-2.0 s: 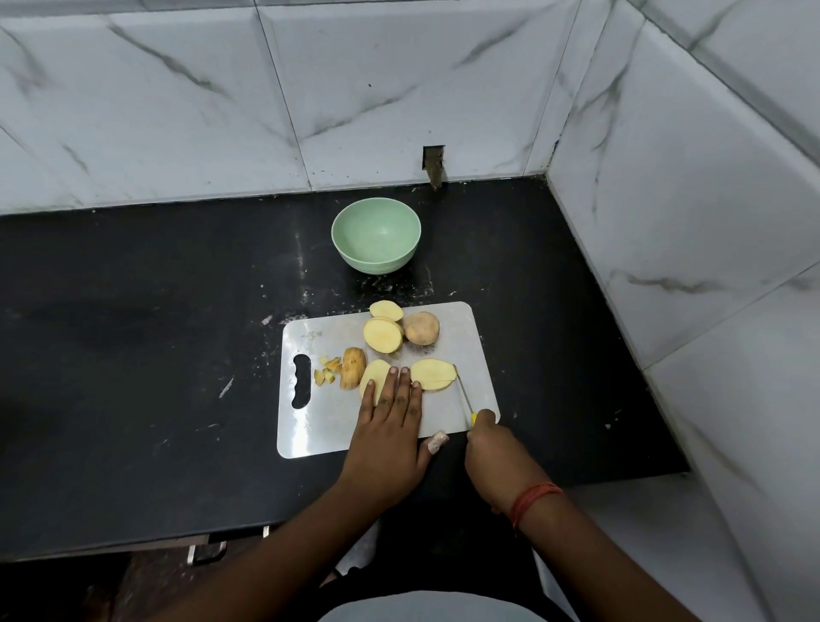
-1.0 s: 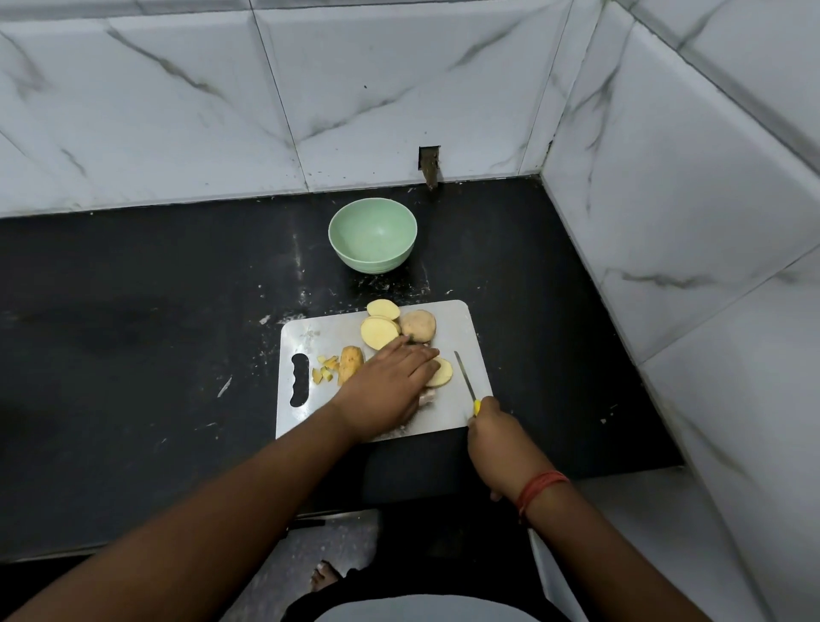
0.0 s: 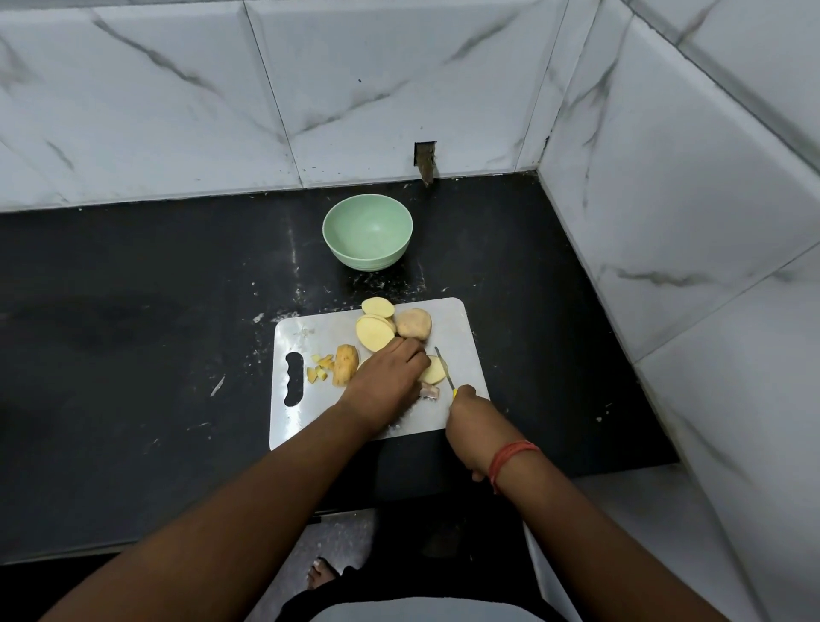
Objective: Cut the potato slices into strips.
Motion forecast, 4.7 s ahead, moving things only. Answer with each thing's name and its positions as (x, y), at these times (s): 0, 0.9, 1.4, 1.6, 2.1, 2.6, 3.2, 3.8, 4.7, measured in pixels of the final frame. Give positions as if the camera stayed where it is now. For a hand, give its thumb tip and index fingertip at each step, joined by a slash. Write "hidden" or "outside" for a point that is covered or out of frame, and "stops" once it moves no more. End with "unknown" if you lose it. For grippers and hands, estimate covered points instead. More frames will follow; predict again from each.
yellow-handled knife: (451, 382) (446, 387) (465, 420) (457, 402) (440, 386) (441, 386) (436, 386) (445, 408) (447, 397)
left hand: (407, 388)/(416, 367) (402, 394)/(413, 369) (400, 393)/(413, 368) (403, 395)/(413, 365) (417, 405)/(423, 384) (414, 407)/(421, 383) (417, 410)/(420, 383) (419, 410)/(421, 384) (406, 423)/(409, 379)
right hand: (468, 424)/(465, 407) (465, 425)/(459, 409) (471, 448)/(475, 449) (466, 429)/(466, 426) (455, 422)/(453, 408) (459, 427)/(456, 408) (441, 416)/(445, 401) (452, 437)/(451, 429) (457, 426)/(457, 425)

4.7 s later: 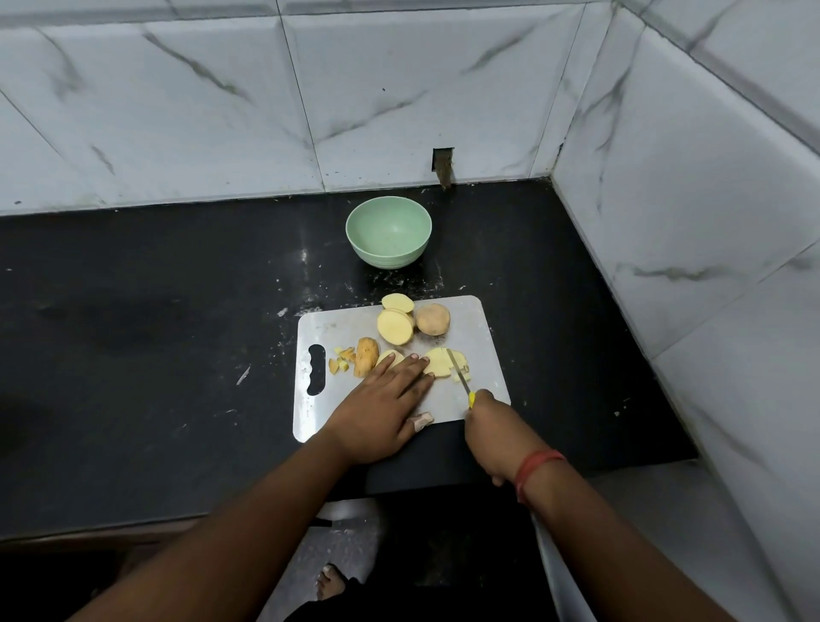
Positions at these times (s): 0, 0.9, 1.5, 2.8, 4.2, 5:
yellow-handled knife: (466, 387) (453, 392) (471, 410) (453, 399) (442, 390) (464, 411)
right hand: (477, 415)/(476, 414) (470, 430)/(467, 416) (481, 442)/(481, 438) (462, 423)/(465, 418) (459, 427)/(455, 413) (463, 430)/(469, 436)

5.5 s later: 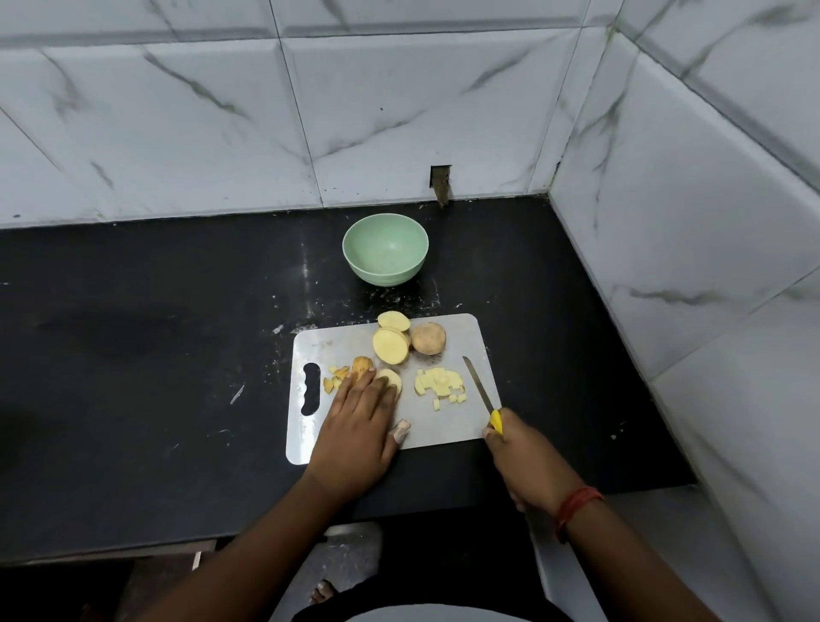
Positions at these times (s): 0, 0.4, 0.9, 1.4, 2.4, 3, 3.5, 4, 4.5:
yellow-handled knife: (489, 405) (491, 376) (438, 360) (440, 359) (485, 363) (486, 366) (463, 395) (453, 387) (457, 410)
oval potato slice: (389, 382) (400, 381) (394, 388) (389, 389) (431, 368) (440, 391) (433, 380) stops
left hand: (402, 421)/(390, 390) (438, 426)/(429, 397) (398, 411)/(385, 372) (380, 406)/(383, 378) (433, 355)/(418, 352) (440, 415)/(434, 383) (434, 422)/(424, 403) (431, 421)/(429, 399) (428, 421)/(428, 396)
right hand: (485, 423)/(491, 437) (489, 396)/(488, 401) (449, 381)/(441, 376) (444, 378)/(435, 378) (464, 369)/(462, 362) (483, 392)/(471, 380) (469, 415)/(466, 418) (463, 421)/(461, 407) (464, 444)/(465, 437)

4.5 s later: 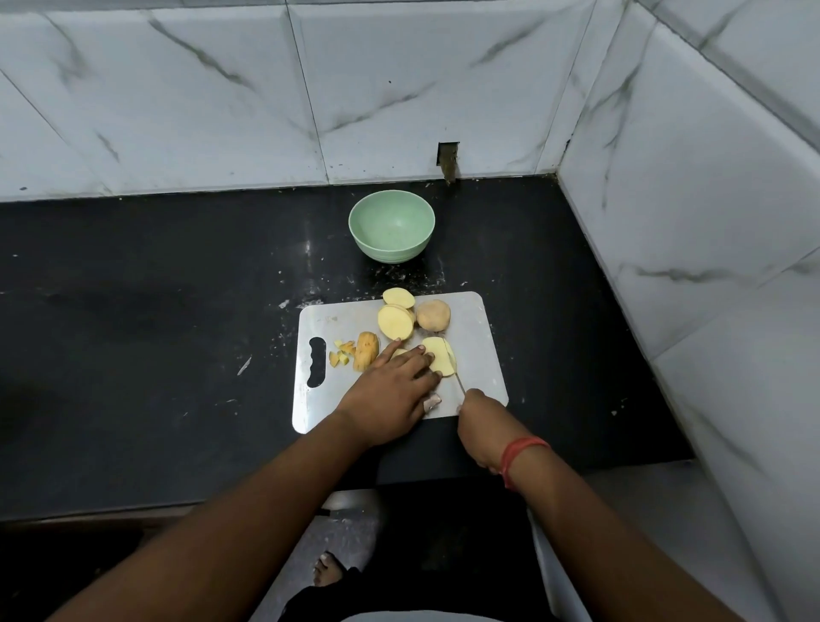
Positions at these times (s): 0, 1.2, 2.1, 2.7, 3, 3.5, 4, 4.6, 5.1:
yellow-handled knife: (461, 386) (451, 367) (450, 364) (455, 381) (469, 404) (461, 383) (446, 366) (458, 391) (474, 397)
right hand: (468, 418)/(469, 412) (458, 404)/(461, 387) (460, 397)/(460, 381) (473, 416)/(469, 408) (481, 431)/(478, 424) (475, 406)/(472, 405) (460, 394)/(458, 384) (474, 419)/(470, 413) (478, 414)/(483, 420)

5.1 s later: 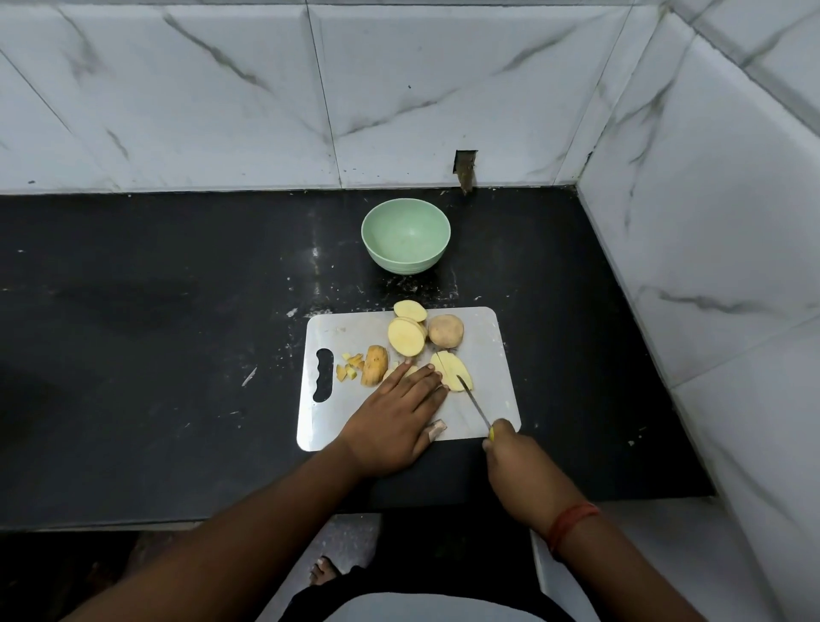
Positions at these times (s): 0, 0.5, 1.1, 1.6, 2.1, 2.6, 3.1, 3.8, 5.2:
yellow-handled knife: (486, 421) (455, 388) (457, 401) (474, 431) (492, 380) (518, 359) (490, 342) (505, 339) (502, 342)
left hand: (440, 420)/(440, 385) (438, 418)/(437, 382) (440, 419)/(435, 385) (439, 420)/(435, 383) (445, 427)/(443, 387) (450, 401)/(434, 366) (460, 396)/(441, 365) (459, 407)/(445, 368) (467, 407)/(450, 357)
right hand: (489, 439)/(494, 446) (470, 416)/(469, 399) (471, 430)/(469, 422) (487, 463)/(487, 460) (512, 408)/(508, 399) (518, 379)/(518, 384) (491, 358)/(486, 357) stops

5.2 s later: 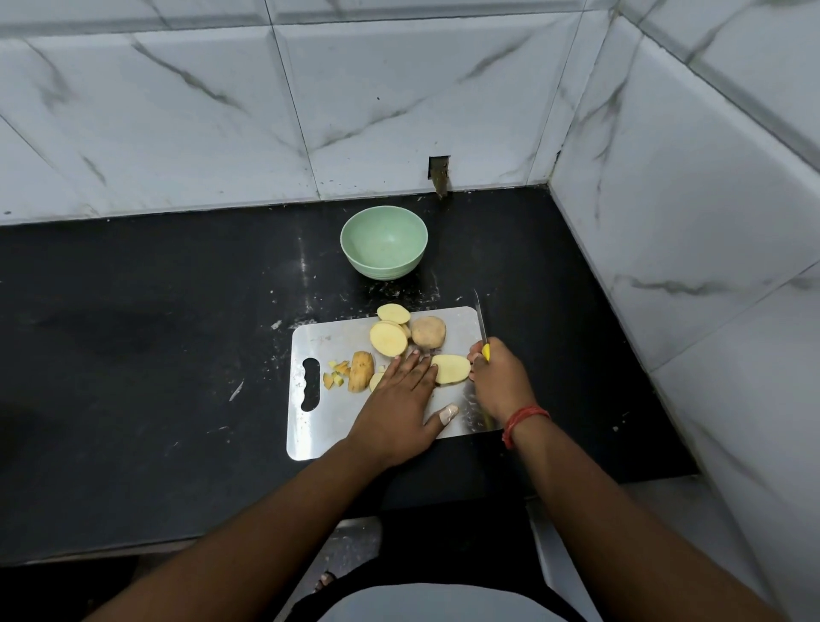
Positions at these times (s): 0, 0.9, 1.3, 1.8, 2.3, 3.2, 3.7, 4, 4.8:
yellow-handled knife: (484, 339) (487, 340) (488, 341) (492, 340) (468, 377) (476, 375) (468, 376) (469, 376) (482, 413)
left hand: (453, 404)/(435, 357) (450, 419)/(456, 374) (450, 418)/(455, 375) (448, 412)/(455, 373) (448, 414)/(451, 378) (450, 413)/(449, 382) (453, 410)/(448, 362) (442, 394)/(443, 366) (431, 391)/(439, 369)
right hand: (479, 354)/(471, 357) (480, 356)/(471, 356) (479, 357)/(470, 357) (481, 354)/(474, 356) (475, 419)/(477, 406) (485, 408)/(483, 405) (478, 413)/(478, 412) (475, 398)/(477, 409) (497, 443)/(494, 437)

